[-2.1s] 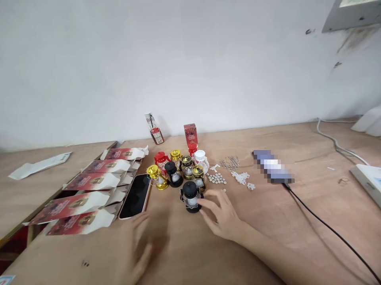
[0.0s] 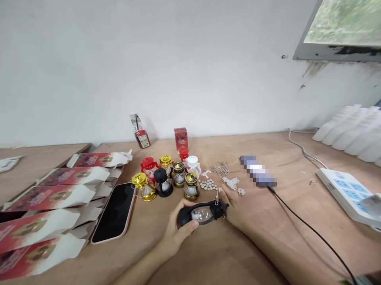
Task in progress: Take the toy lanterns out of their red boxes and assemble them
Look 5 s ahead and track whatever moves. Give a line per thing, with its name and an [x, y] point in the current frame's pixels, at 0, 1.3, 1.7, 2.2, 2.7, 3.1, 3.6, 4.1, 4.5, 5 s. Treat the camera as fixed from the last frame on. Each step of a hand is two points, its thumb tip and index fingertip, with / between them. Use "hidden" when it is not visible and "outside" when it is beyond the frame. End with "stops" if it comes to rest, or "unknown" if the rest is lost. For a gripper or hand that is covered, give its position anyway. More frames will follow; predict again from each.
black toy lantern: [201, 215] [196, 214] [183, 224] [190, 217] [189, 215] [189, 214] [189, 214] [190, 219] [191, 217] [189, 215]
left hand: [198, 220]/[195, 212] [190, 215]/[184, 203] [200, 229]/[186, 216] [194, 218]/[194, 203] [192, 215]/[194, 202] [189, 214]/[193, 201] [189, 213]/[192, 201] [187, 216]/[193, 201] [189, 214]/[194, 200] [184, 212]/[191, 200]
right hand: [220, 190]/[224, 204] [223, 164]/[225, 168] [220, 163]/[220, 166] [196, 222]/[196, 213] [197, 219]/[195, 221] [201, 217]/[197, 217] [200, 219]/[196, 221] [203, 215]/[200, 219] [202, 215]/[197, 218] [230, 179]/[227, 182]

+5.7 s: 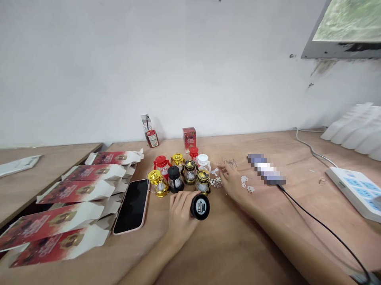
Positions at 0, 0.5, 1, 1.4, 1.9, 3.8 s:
black toy lantern: [199, 207] [197, 203] [200, 204] [200, 204] [199, 203] [184, 196]
left hand: [197, 205]/[200, 195] [197, 202]/[198, 191] [197, 202]/[199, 193] [197, 203]/[199, 193] [197, 201]/[198, 192] [193, 223]/[205, 210]
right hand: [221, 171]/[218, 169] [204, 211]/[198, 204] [204, 211]/[200, 211] [203, 210]/[201, 211] [201, 210]/[202, 212] [233, 174]/[226, 171]

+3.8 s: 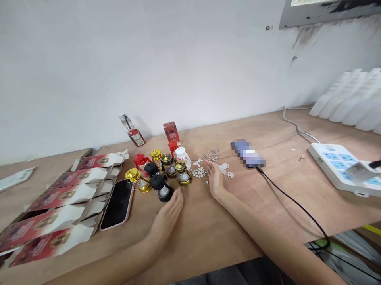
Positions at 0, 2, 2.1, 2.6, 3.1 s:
red lantern box: [171, 132] [193, 175] [191, 178] stops
left hand: [176, 213]/[188, 200] [173, 185]/[166, 168] [170, 189]/[164, 171] [164, 187]/[166, 173] [161, 186]/[162, 172]
right hand: [213, 164]/[206, 161] [206, 180]/[207, 166] [204, 182]/[206, 167] [201, 178]/[202, 169] [210, 169]/[206, 165]

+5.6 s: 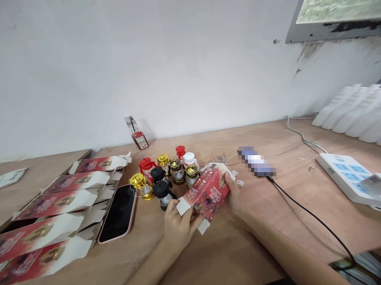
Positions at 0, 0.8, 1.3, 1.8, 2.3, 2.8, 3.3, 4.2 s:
red lantern box: [208, 192] [238, 169] [232, 144] [220, 146] [206, 162] [181, 178] [181, 177] [170, 184]
white toy lantern: hidden [205, 203] [195, 208] [193, 201] [201, 199] [203, 210] stops
left hand: [199, 208]/[197, 214] [199, 216]/[194, 207] [194, 209]/[192, 203] [190, 198]/[188, 189] [212, 199]/[196, 176] [201, 200]/[195, 189] [199, 199]/[194, 186] [190, 209]/[182, 189]
right hand: [223, 175]/[218, 171] [257, 157]/[246, 154] [245, 158]/[241, 156] [238, 158]/[232, 158] [218, 189]/[224, 168] [211, 209]/[228, 191] [207, 206]/[217, 194] [213, 209]/[202, 208]

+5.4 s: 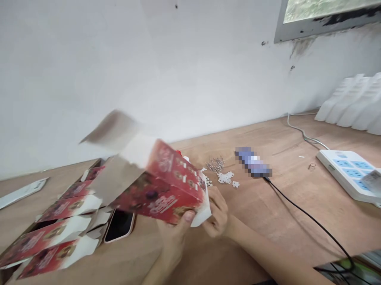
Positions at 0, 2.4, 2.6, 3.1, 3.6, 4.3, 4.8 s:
red lantern box: [164, 187] [85, 175] stops
white toy lantern: [198, 209] [198, 209] [198, 209] [198, 209] [198, 209] [198, 198] [198, 195]

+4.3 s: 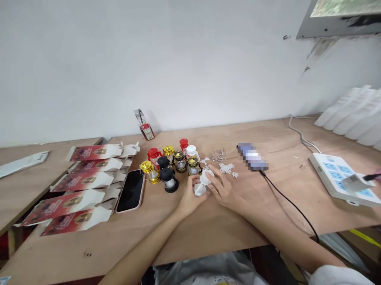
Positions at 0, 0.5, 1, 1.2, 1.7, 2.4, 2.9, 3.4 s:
white toy lantern: [202, 183] [201, 180] [207, 190] [206, 190] [205, 190] [206, 187] [204, 186] [192, 192]
left hand: [209, 193]/[201, 179] [205, 189]/[198, 178] [210, 202]/[206, 186] [210, 202]/[206, 186] [211, 201]/[206, 186] [210, 194]/[206, 182] [201, 191]/[200, 182] [193, 194]/[193, 174]
right hand: [211, 186]/[206, 174] [212, 187]/[212, 189] [223, 172]/[215, 173] [217, 180]/[212, 174] [213, 178]/[213, 176] [215, 178]/[214, 173] [220, 150]/[222, 151] [212, 152]/[213, 151]

